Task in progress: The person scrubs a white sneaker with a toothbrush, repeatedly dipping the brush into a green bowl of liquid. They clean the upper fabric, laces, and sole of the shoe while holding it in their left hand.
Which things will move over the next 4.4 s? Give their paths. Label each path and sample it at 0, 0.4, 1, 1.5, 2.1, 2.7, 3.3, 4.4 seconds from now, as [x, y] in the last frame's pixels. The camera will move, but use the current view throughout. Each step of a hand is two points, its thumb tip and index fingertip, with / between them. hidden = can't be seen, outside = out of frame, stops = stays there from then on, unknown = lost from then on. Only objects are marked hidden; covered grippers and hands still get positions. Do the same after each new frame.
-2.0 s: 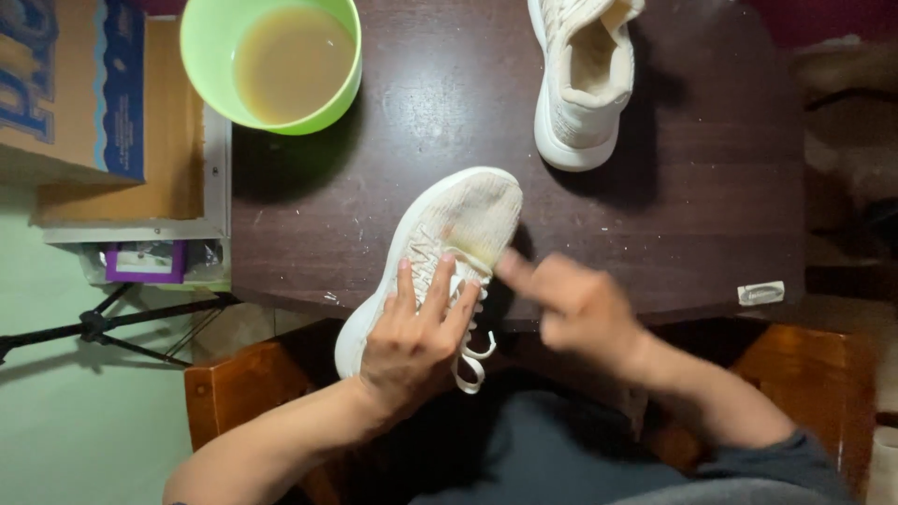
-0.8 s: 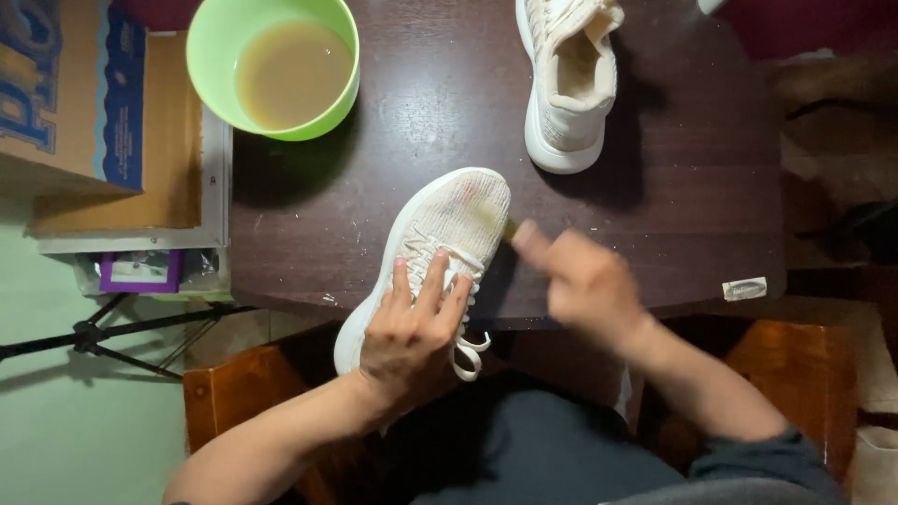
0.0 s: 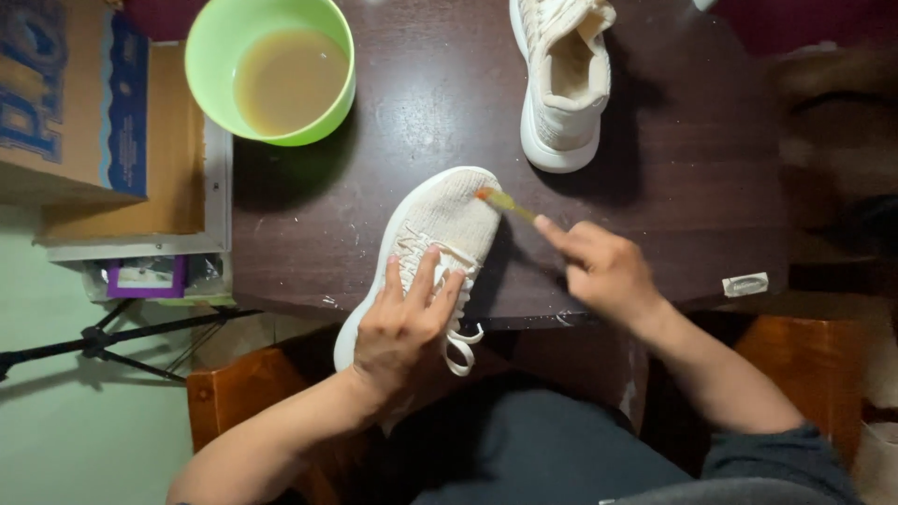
white knit sneaker: [421, 267] [421, 266] [424, 267] [402, 270] [395, 266] [417, 270] [423, 271] [423, 278]
yellow toothbrush with orange tip: [535, 220] [523, 245] [511, 252] [523, 223] [515, 204] [527, 200] [525, 227] [469, 257]
left hand: [447, 285]/[456, 277] [441, 286]/[453, 274] [416, 272]/[438, 256] [396, 266]/[403, 235] [371, 267]/[393, 233] [419, 279]/[424, 248] [433, 285]/[449, 269] [454, 288]/[467, 281]
right hand: [575, 277]/[531, 241] [570, 283]/[529, 246] [562, 290]/[520, 258] [563, 266]/[528, 227] [552, 245]/[517, 205] [566, 231]/[526, 204] [566, 267]/[527, 227] [525, 306]/[467, 258]

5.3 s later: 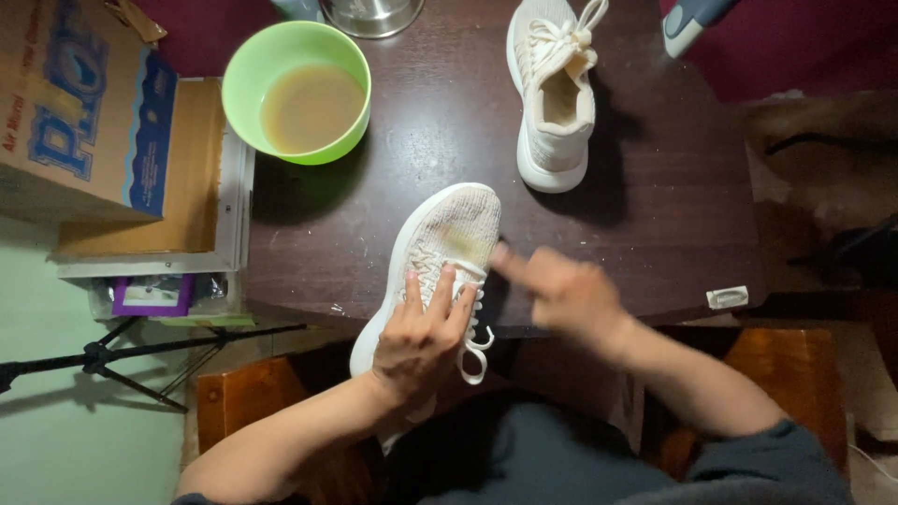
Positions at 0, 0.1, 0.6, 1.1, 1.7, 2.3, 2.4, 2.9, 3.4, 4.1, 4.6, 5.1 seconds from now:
white knit sneaker: [428, 285] [427, 282] [426, 282] [429, 280] [427, 277] [418, 285] [415, 281] [397, 276] [397, 275] [395, 276] [398, 277] [427, 326]
yellow toothbrush with orange tip: [497, 258] [526, 215] [505, 264] [512, 246] [519, 254] [521, 226] [491, 272] [506, 231] [512, 212] [491, 250] [528, 201] [540, 307]
left hand: [462, 291]/[472, 285] [459, 289]/[469, 283] [460, 290]/[468, 283] [453, 288]/[461, 277] [432, 284]/[445, 268] [426, 282]/[424, 259] [418, 275]/[416, 251] [351, 270]/[388, 237] [360, 265]/[393, 241] [355, 267]/[392, 239] [358, 267]/[395, 239] [365, 344]/[410, 307]
right hand: [549, 301]/[492, 250] [565, 264]/[520, 219] [550, 317]/[508, 263] [559, 286]/[518, 244] [561, 307]/[522, 258] [557, 263]/[522, 230] [540, 301]/[494, 276] [536, 276]/[511, 234] [546, 253]/[517, 216] [537, 285]/[497, 251] [553, 233]/[530, 198] [582, 352]/[545, 299]

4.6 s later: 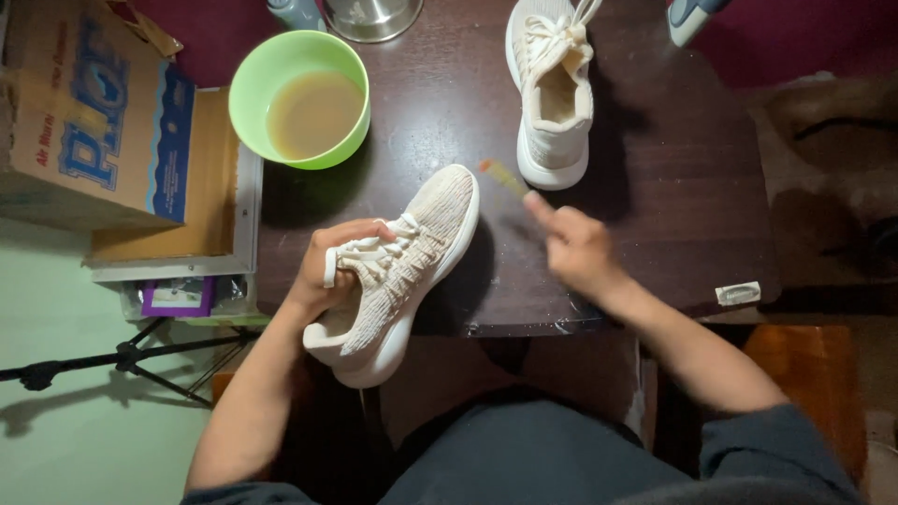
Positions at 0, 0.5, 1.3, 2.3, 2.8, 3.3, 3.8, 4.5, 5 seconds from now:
white knit sneaker: [397, 276] [422, 324] [431, 326] [427, 317] [438, 332] [428, 313] [420, 289] [418, 300] [421, 302]
yellow toothbrush with orange tip: [528, 198] [541, 304] [533, 273] [692, 181] [553, 326] [627, 183] [496, 245] [474, 286] [507, 189]
left hand: [358, 267]/[394, 239] [359, 342]/[409, 305] [417, 324]/[426, 314] [375, 338]/[415, 302] [402, 346]/[434, 327] [380, 337]/[421, 305] [369, 314]/[397, 256] [417, 296]/[407, 201] [416, 298]/[407, 209]
right hand: [554, 230]/[529, 195] [584, 349]/[545, 296] [585, 326]/[534, 265] [701, 224]/[699, 173] [620, 380]/[555, 322] [651, 233]/[631, 183] [538, 283]/[496, 245] [533, 312]/[480, 284] [557, 233]/[503, 188]

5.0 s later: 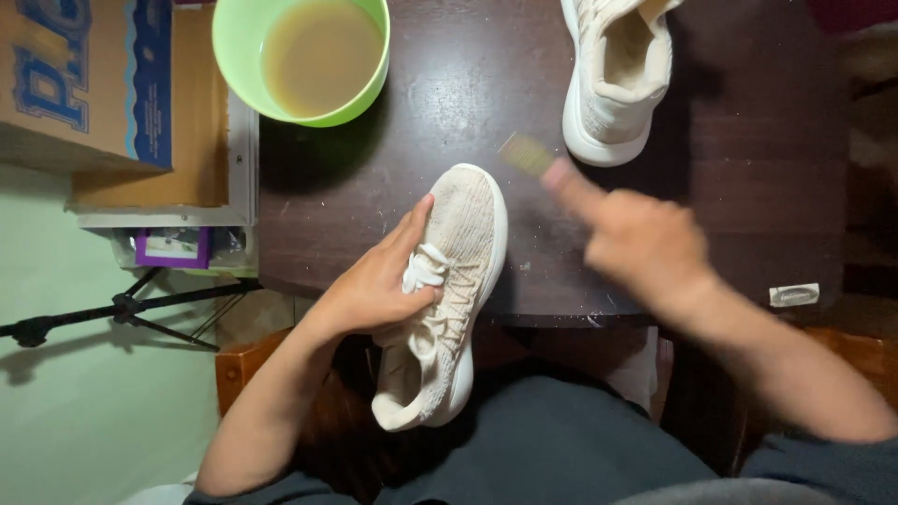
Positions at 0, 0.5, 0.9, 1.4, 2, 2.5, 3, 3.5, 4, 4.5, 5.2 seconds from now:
yellow toothbrush with orange tip: [553, 171] [510, 262] [557, 180] [521, 227] [537, 212] [572, 192] [566, 190] [552, 222] [506, 321] [575, 238] [587, 165]
left hand: [439, 292]/[431, 187] [429, 294]/[428, 195] [432, 293]/[440, 198] [437, 289]/[437, 197] [427, 287]/[440, 196] [435, 291]/[447, 202] stops
right hand: [607, 227]/[548, 170] [579, 308]/[510, 260] [622, 250]/[558, 181] [582, 278]/[514, 224] [593, 254]/[543, 215] [628, 260]/[576, 193] [620, 256]/[566, 189] [603, 279]/[555, 222] [561, 369]/[506, 327] [623, 312]/[578, 241] [635, 230]/[588, 166]

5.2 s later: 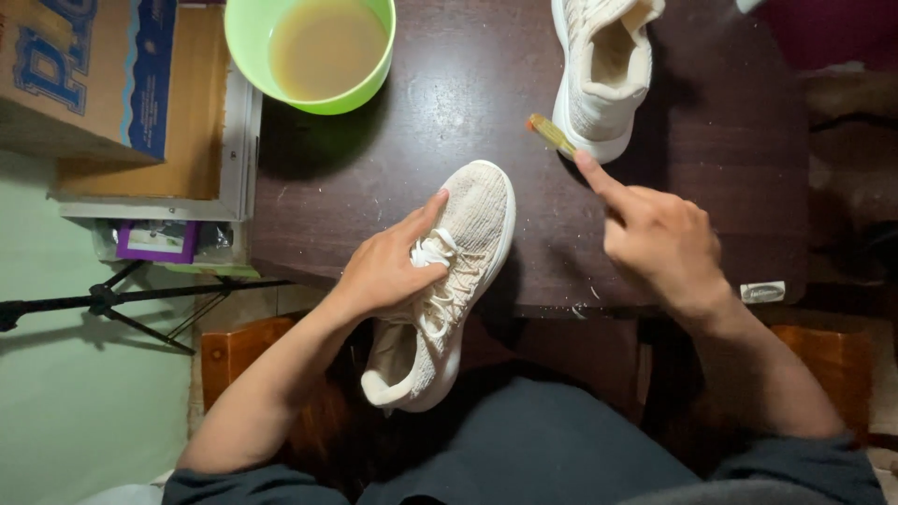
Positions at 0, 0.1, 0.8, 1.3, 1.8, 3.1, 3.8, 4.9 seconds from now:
white knit sneaker: [442, 288] [441, 288] [442, 286] [439, 287] [438, 286] [416, 284] [415, 284] [438, 310]
yellow toothbrush with orange tip: [577, 156] [559, 184] [553, 192] [510, 250] [545, 227] [544, 190] [499, 233] [479, 269]
left hand: [441, 272]/[446, 190] [441, 272]/[445, 189] [440, 269]/[444, 192] [438, 272]/[444, 191] [439, 270]/[445, 189] [408, 265]/[439, 190] [399, 285]/[428, 174] [431, 277]/[443, 199]
right hand: [620, 218]/[578, 156] [613, 250]/[560, 184] [602, 251]/[554, 191] [573, 309]/[510, 242] [605, 290]/[549, 225] [584, 235]/[548, 194] [521, 270]/[504, 238] [521, 301]/[486, 276]

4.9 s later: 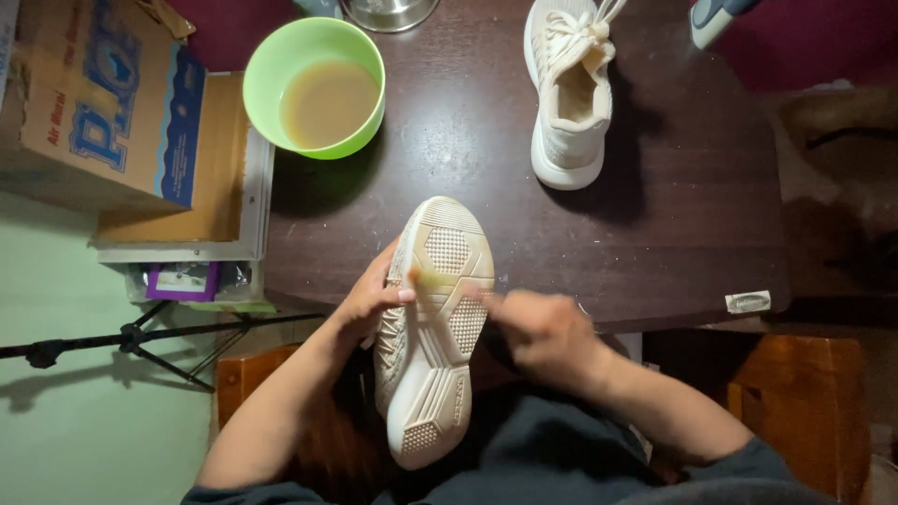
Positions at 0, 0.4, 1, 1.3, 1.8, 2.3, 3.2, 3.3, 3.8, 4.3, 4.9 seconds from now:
white knit sneaker: [431, 330] [432, 328] [431, 318] [444, 319] [433, 300] [432, 290] [434, 300] [423, 285] [438, 308] [451, 316] [436, 299]
yellow toothbrush with orange tip: [466, 289] [516, 228] [456, 294] [452, 285] [466, 309] [487, 321] [448, 287] [466, 313] [445, 292] [453, 283] [445, 283]
left hand: [422, 298]/[433, 228] [402, 273]/[430, 224] [398, 268]/[415, 219] [414, 289]/[433, 234] [400, 277]/[413, 232] [396, 271]/[406, 224] [407, 270]/[420, 236] [385, 266]/[403, 221] [413, 267]/[416, 230] [418, 290]/[434, 248] [396, 281]/[407, 237]
right hand: [506, 318]/[471, 295] [552, 279]/[520, 234] [499, 328]/[459, 297] [470, 352]/[457, 288] [510, 370]/[471, 315] [531, 375]/[487, 324] [475, 342]/[453, 296] [508, 374]/[470, 319] [486, 335]/[444, 296] [492, 339]/[457, 291] [496, 344]/[452, 294]

